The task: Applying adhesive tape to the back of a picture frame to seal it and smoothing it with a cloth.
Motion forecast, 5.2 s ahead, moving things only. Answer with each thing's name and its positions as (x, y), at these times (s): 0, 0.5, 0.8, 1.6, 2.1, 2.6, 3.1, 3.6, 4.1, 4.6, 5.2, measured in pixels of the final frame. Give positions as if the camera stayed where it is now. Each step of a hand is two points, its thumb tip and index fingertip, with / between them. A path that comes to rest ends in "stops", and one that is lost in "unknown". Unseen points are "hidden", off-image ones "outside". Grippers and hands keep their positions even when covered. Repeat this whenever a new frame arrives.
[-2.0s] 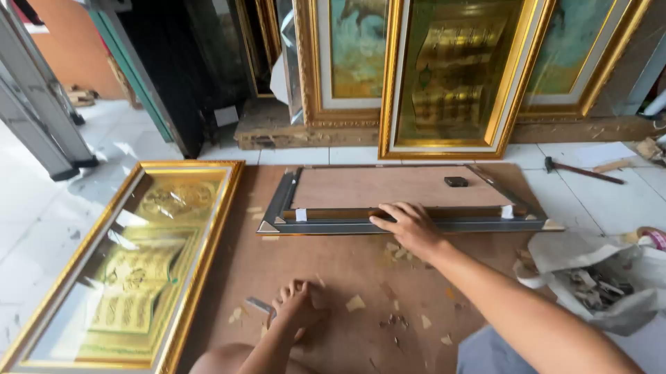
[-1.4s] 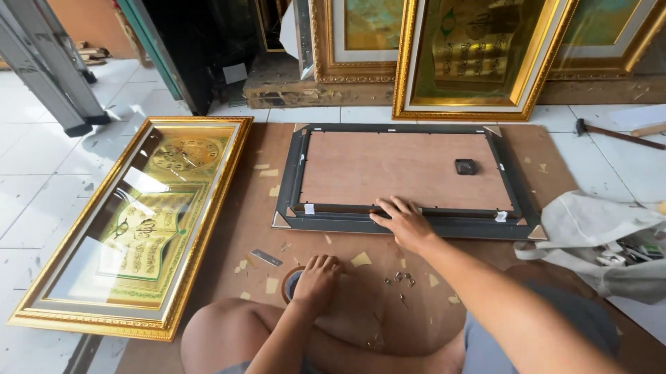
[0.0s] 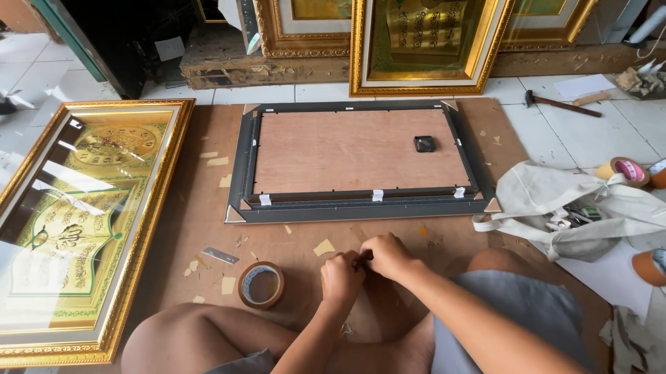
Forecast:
bunch of small metal screws and hangers: (361, 262) (363, 259) (358, 255) (361, 263) (357, 258) (356, 264) (354, 263) (375, 246) (584, 288) (597, 315) (597, 315)
left hand: (359, 268)/(357, 263) (357, 265)/(362, 259) (349, 261)/(354, 255) (351, 267)/(357, 263) (357, 269)/(356, 260) (349, 269)/(353, 264) (348, 267)/(354, 262) (379, 249)/(378, 243) (567, 281)/(553, 286) (529, 244)/(532, 237) (379, 311)/(383, 300)
right hand: (365, 260)/(358, 257) (366, 265)/(363, 259) (375, 248)/(367, 248) (373, 266)/(358, 258) (368, 260)/(364, 258) (368, 262)/(362, 260) (366, 263)/(361, 262) (399, 237)/(397, 232) (590, 309)/(590, 308) (585, 270)/(584, 269) (404, 304)/(402, 293)

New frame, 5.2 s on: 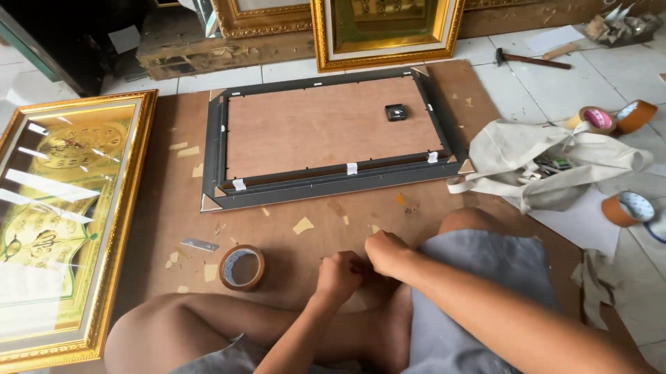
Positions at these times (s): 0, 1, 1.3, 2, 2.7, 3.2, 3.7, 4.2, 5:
brown adhesive tape roll: (242, 268) (242, 268) (242, 268) (242, 268) (242, 268) (242, 268) (242, 268) (242, 268) (259, 248)
left hand: (358, 278)/(361, 267) (524, 257)/(518, 257) (492, 220)/(489, 203) (226, 207)/(204, 200) (204, 201)/(190, 204) (241, 209)/(216, 199) (236, 201)/(213, 198) (241, 201)/(214, 195) (234, 197)/(229, 194)
right hand: (381, 268)/(379, 259) (539, 249)/(541, 255) (534, 191)/(523, 215) (418, 161)/(424, 156) (460, 148)/(464, 163) (419, 156)/(435, 156) (424, 154)/(436, 154) (421, 157)/(435, 153) (258, 273)/(244, 218)

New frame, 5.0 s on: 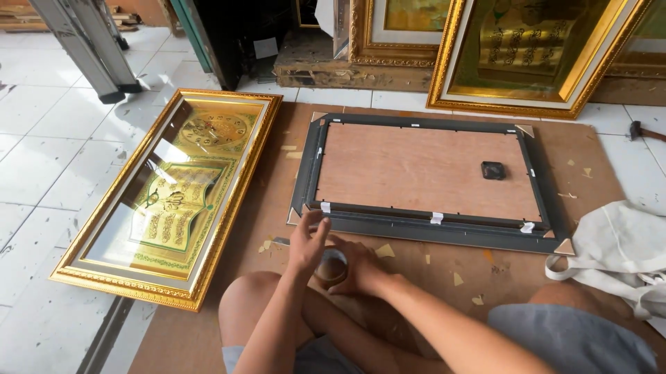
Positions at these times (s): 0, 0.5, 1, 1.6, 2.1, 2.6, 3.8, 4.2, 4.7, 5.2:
brown adhesive tape roll: (331, 268) (435, 257) (419, 247) (400, 231) (405, 232) (403, 230) (410, 240) (411, 243) (408, 240) (403, 234)
left hand: (327, 219)/(321, 213) (426, 272)/(426, 269) (414, 275)/(412, 262) (404, 255)/(399, 252) (405, 252)/(403, 248) (402, 250)/(401, 248) (404, 263)/(400, 258) (407, 267)/(403, 262) (406, 263)/(402, 260) (407, 260)/(395, 243)
right hand: (328, 295)/(327, 237) (445, 236)/(448, 239) (426, 255)/(429, 228) (420, 250)/(426, 234) (418, 251)/(433, 236) (424, 250)/(438, 237) (441, 240)/(440, 212) (436, 242)/(443, 232) (437, 251)/(436, 241) (442, 234)/(440, 226)

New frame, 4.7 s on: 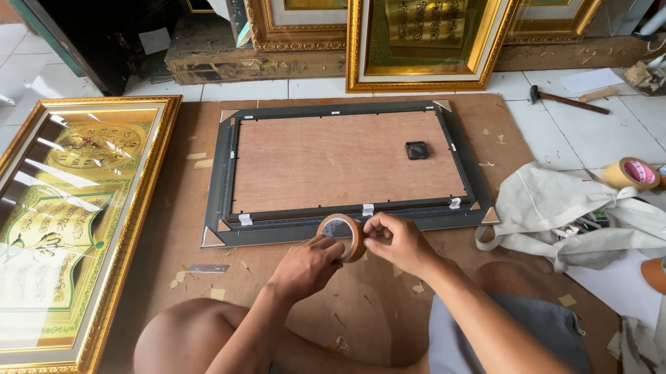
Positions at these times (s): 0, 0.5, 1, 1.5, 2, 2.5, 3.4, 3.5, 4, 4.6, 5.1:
brown adhesive tape roll: (339, 238) (333, 233) (330, 238) (333, 237) (312, 220) (252, 226) (277, 223) (277, 223) (277, 231) stops
left hand: (340, 264)/(334, 262) (341, 261)/(325, 245) (336, 265)/(333, 249) (339, 257)/(336, 251) (306, 237)/(312, 221) (262, 240)/(245, 226) (285, 235)/(282, 201) (287, 233)/(283, 202) (292, 245)/(283, 209) stops
right hand: (370, 245)/(367, 234) (372, 225)/(370, 216) (362, 240)/(357, 217) (362, 241)/(360, 234) (398, 207)/(396, 202) (489, 193)/(491, 192) (494, 206)/(497, 200) (493, 206)/(496, 202) (491, 206)/(494, 204) stops

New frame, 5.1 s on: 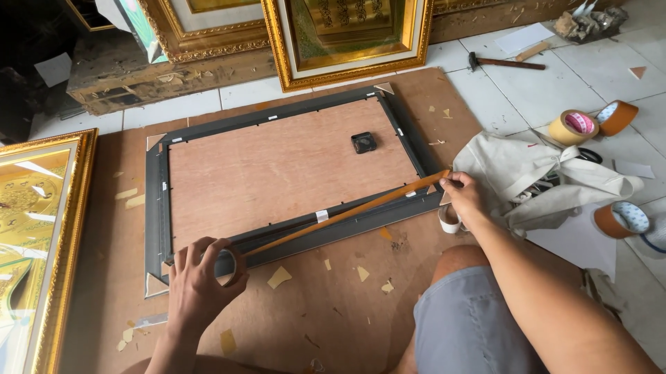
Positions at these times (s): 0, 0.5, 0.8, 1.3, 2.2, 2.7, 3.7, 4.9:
brown adhesive tape roll: (225, 266) (224, 262) (222, 261) (222, 259) (219, 259) (220, 258) (210, 259) (76, 278)
left hand: (243, 278)/(227, 242) (242, 276)/(227, 240) (241, 273)/(224, 238) (241, 274)/(225, 236) (238, 274)/(221, 234) (237, 273)/(222, 235) (240, 271)/(222, 262) (94, 279)/(111, 282)
right hand: (443, 181)/(446, 179) (445, 183)/(448, 181) (441, 180)/(443, 176) (428, 176)/(427, 169) (429, 190)/(432, 177) (425, 190)/(429, 174) (408, 196)/(427, 174) (417, 189)/(425, 172)

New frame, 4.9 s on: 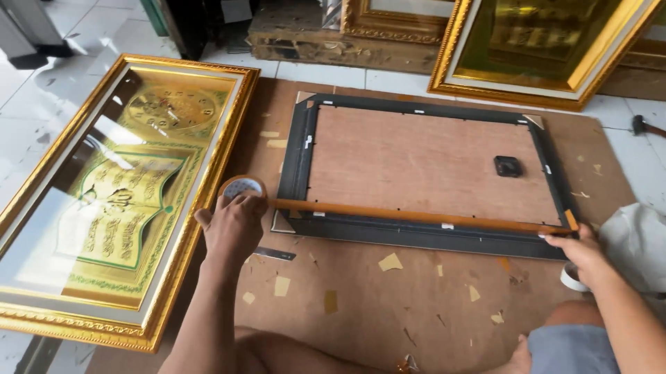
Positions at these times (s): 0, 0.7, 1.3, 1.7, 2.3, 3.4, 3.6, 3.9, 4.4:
silver cutter blade: (275, 253) (275, 253) (275, 253) (275, 253) (275, 253) (273, 259) (276, 255) (281, 231) (288, 219)
left hand: (257, 203)/(263, 211) (256, 203)/(263, 210) (261, 202)/(263, 202) (254, 208)/(263, 207) (256, 206)/(261, 210) (248, 205)/(253, 213) stops
right hand: (549, 241)/(563, 227) (549, 238)/(561, 229) (447, 204)/(445, 180) (330, 213)/(298, 184) (302, 209)/(297, 196) (283, 265)/(282, 265) (279, 256)/(279, 252) (285, 227)/(284, 231) (291, 218)/(288, 215)

